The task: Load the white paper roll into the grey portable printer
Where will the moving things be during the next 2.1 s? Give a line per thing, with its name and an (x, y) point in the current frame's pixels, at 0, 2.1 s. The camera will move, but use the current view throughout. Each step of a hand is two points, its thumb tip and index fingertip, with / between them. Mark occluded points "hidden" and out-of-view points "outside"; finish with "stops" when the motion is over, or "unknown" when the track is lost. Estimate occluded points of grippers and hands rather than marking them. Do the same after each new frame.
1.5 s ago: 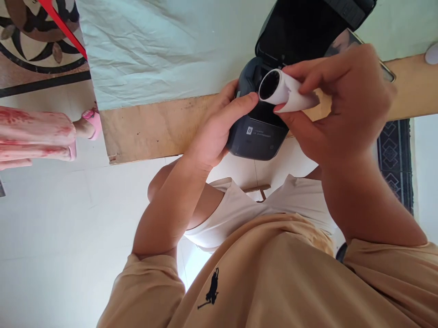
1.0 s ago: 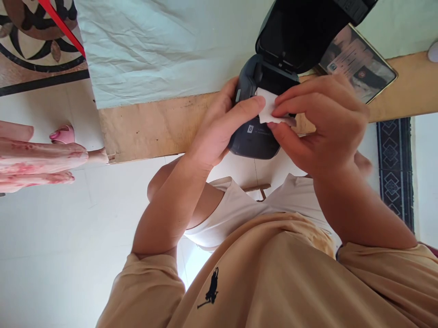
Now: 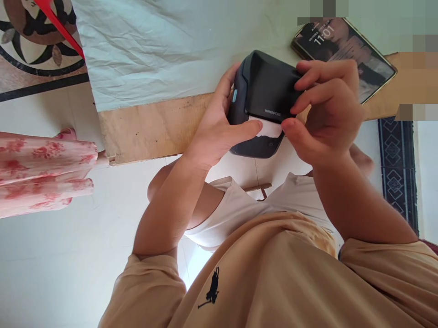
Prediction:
white paper roll: (266, 128) (270, 98)
left hand: (267, 119)/(249, 66) (248, 78)/(255, 83)
right hand: (283, 124)/(290, 105) (339, 62)/(339, 47)

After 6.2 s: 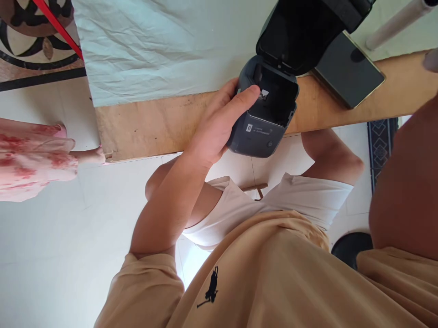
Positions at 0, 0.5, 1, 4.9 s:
white paper roll: hidden (275, 98) (270, 113) hidden
left hand: (257, 82)/(261, 87) (265, 88)/(264, 88) (267, 120)/(252, 70) (254, 81)/(255, 98)

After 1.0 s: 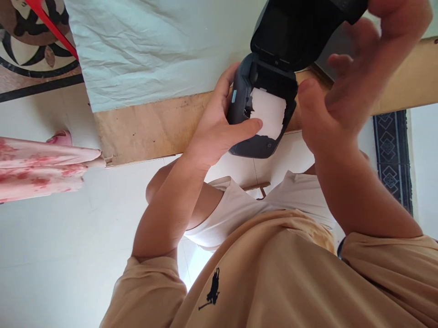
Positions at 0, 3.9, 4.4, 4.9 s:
white paper roll: (404, 11) (404, 11) (381, 58) (367, 85)
left hand: (265, 119)/(248, 66) (250, 78)/(253, 96) (251, 79)/(259, 82) (251, 79)/(258, 88)

